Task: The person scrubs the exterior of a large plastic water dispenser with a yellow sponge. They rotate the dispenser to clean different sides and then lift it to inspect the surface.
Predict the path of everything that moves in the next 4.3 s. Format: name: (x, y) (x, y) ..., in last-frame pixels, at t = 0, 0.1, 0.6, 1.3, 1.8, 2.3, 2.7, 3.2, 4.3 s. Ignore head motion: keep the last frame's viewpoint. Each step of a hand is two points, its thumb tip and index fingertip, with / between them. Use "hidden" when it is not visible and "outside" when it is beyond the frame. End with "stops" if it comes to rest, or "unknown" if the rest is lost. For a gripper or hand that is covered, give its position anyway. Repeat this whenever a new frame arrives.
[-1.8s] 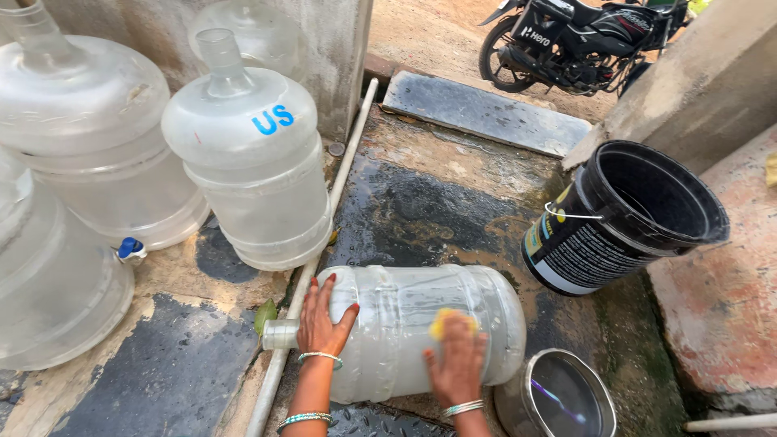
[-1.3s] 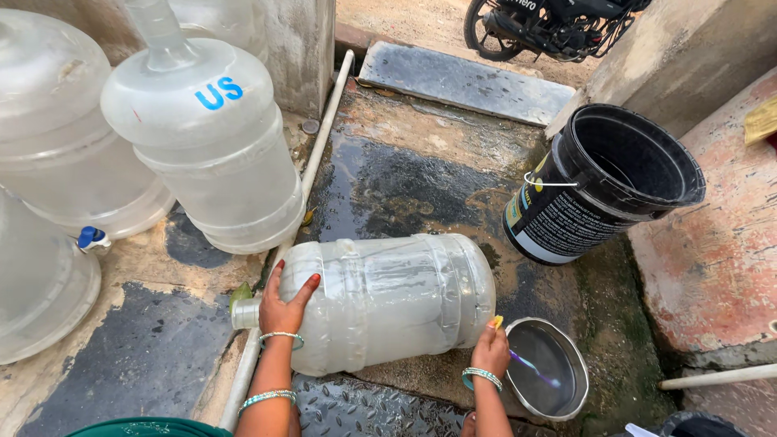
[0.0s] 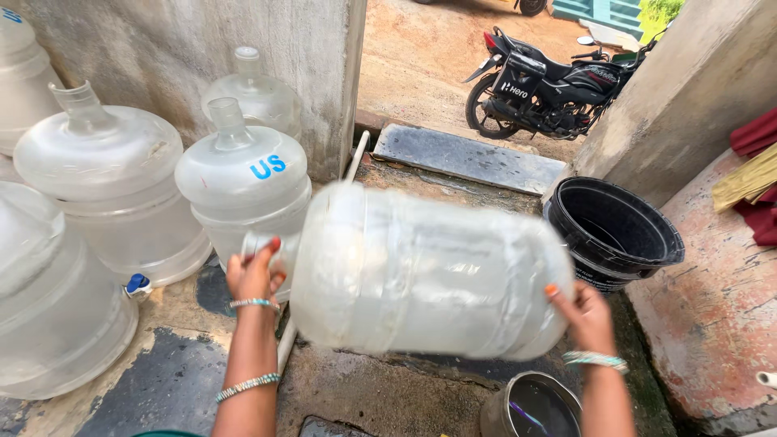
large dented clear plastic water jug: (419, 273) (457, 231) (463, 344) (492, 289) (539, 268) (461, 336) (498, 262) (467, 309) (509, 273)
left hand: (275, 243)/(259, 253) (256, 203)/(259, 211) (300, 277)/(276, 281) (314, 264)/(323, 291) (306, 220)/(313, 225) (316, 272)/(315, 282) (310, 241)/(313, 249) (313, 252)/(310, 260) (306, 209)/(322, 229)
right hand: (550, 291)/(559, 286) (615, 264)/(628, 248) (608, 316)/(596, 330) (660, 333)/(670, 294) outside/(758, 325) (605, 349)/(605, 337) (691, 353)/(680, 310) (612, 365)/(611, 343) (697, 358)/(682, 311)

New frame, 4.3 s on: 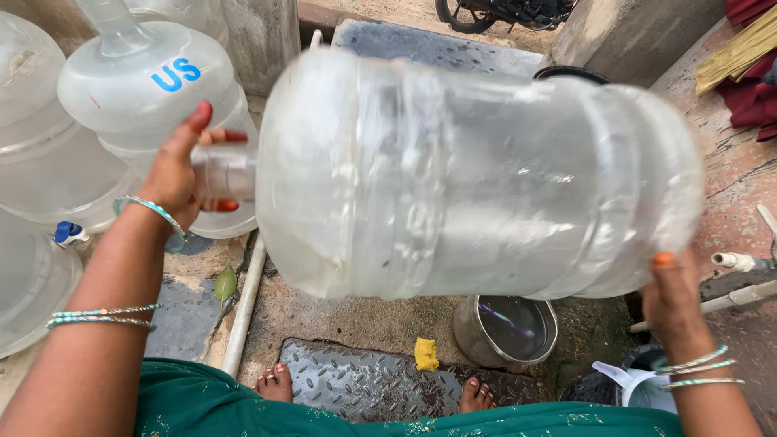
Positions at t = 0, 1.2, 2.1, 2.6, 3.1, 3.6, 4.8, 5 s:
large dented clear plastic water jug: (461, 182) (436, 200) (424, 245) (415, 253) (426, 249) (437, 259) (453, 264) (455, 260)
left hand: (204, 116)/(239, 144) (222, 158)/(231, 163) (261, 194)/(260, 204) (267, 195)/(263, 209) (278, 193)/(272, 206) (297, 201)/(288, 220) (328, 195)/(302, 223) (325, 195)/(301, 219)
right hand: (658, 258)/(647, 211) (609, 247)/(609, 229) (568, 247)/(564, 254) (557, 250)/(561, 268) (568, 243)/(561, 259) (576, 247)/(572, 262) (375, 322)/(370, 326) (374, 317)/(367, 320)

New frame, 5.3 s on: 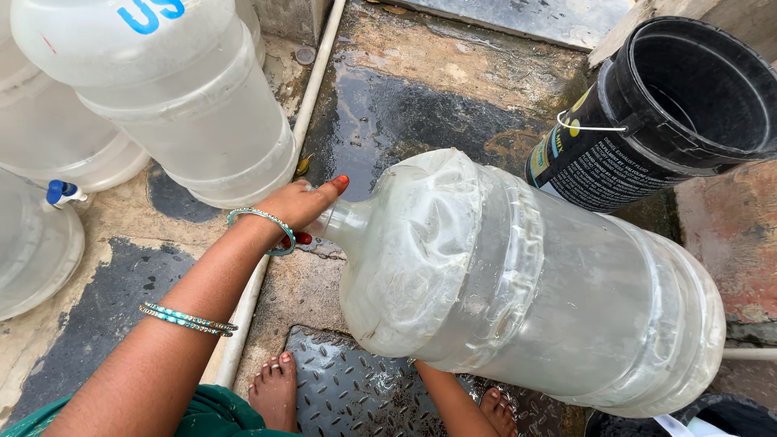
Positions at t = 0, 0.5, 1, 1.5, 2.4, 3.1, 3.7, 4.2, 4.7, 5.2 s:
large dented clear plastic water jug: (516, 279) (513, 280) (511, 282) (511, 282) (493, 263) (492, 267) (604, 203) (567, 231) (748, 155) (500, 238)
left hand: (347, 183)/(310, 198) (343, 182)/(310, 199) (341, 185)/(307, 197) (341, 187)/(308, 201) (324, 181)/(308, 219) (313, 192)/(309, 226) (278, 143)/(299, 142) (272, 153)/(292, 183) (203, 55)/(255, 80) (262, 139)/(264, 161)
right hand: (401, 302)/(393, 302) (403, 307)/(396, 306) (393, 307)/(386, 307) (382, 316)/(377, 315) (501, 361)/(499, 357) (668, 343)/(635, 327) outside outside outside (745, 286)/(718, 263)

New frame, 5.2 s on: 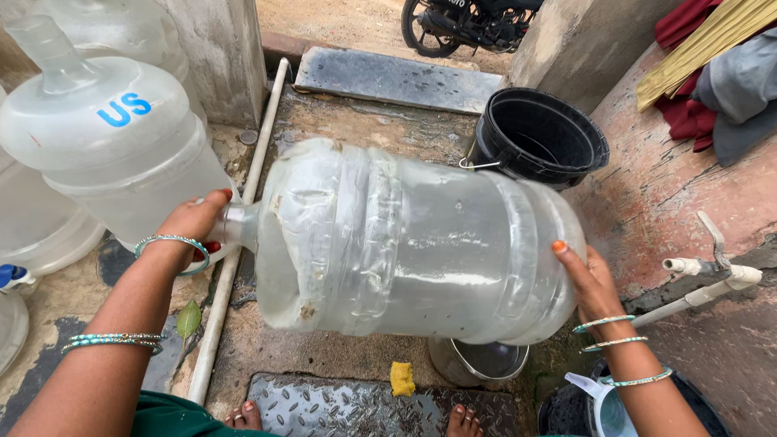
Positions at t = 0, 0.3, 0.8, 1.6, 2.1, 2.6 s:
large dented clear plastic water jug: (410, 243) (421, 219) (427, 215) (440, 188) (410, 228) (407, 258)
left hand: (226, 191)/(227, 210) (219, 181)/(221, 195) (211, 170)/(215, 185) (203, 163)/(210, 164) (208, 181)/(217, 188) (225, 204)/(228, 240)
right hand: (561, 248)/(555, 241) (576, 238)/(573, 219) (594, 237)/(592, 218) (655, 230)/(629, 202) (572, 251)/(567, 232) (578, 248)/(561, 239)

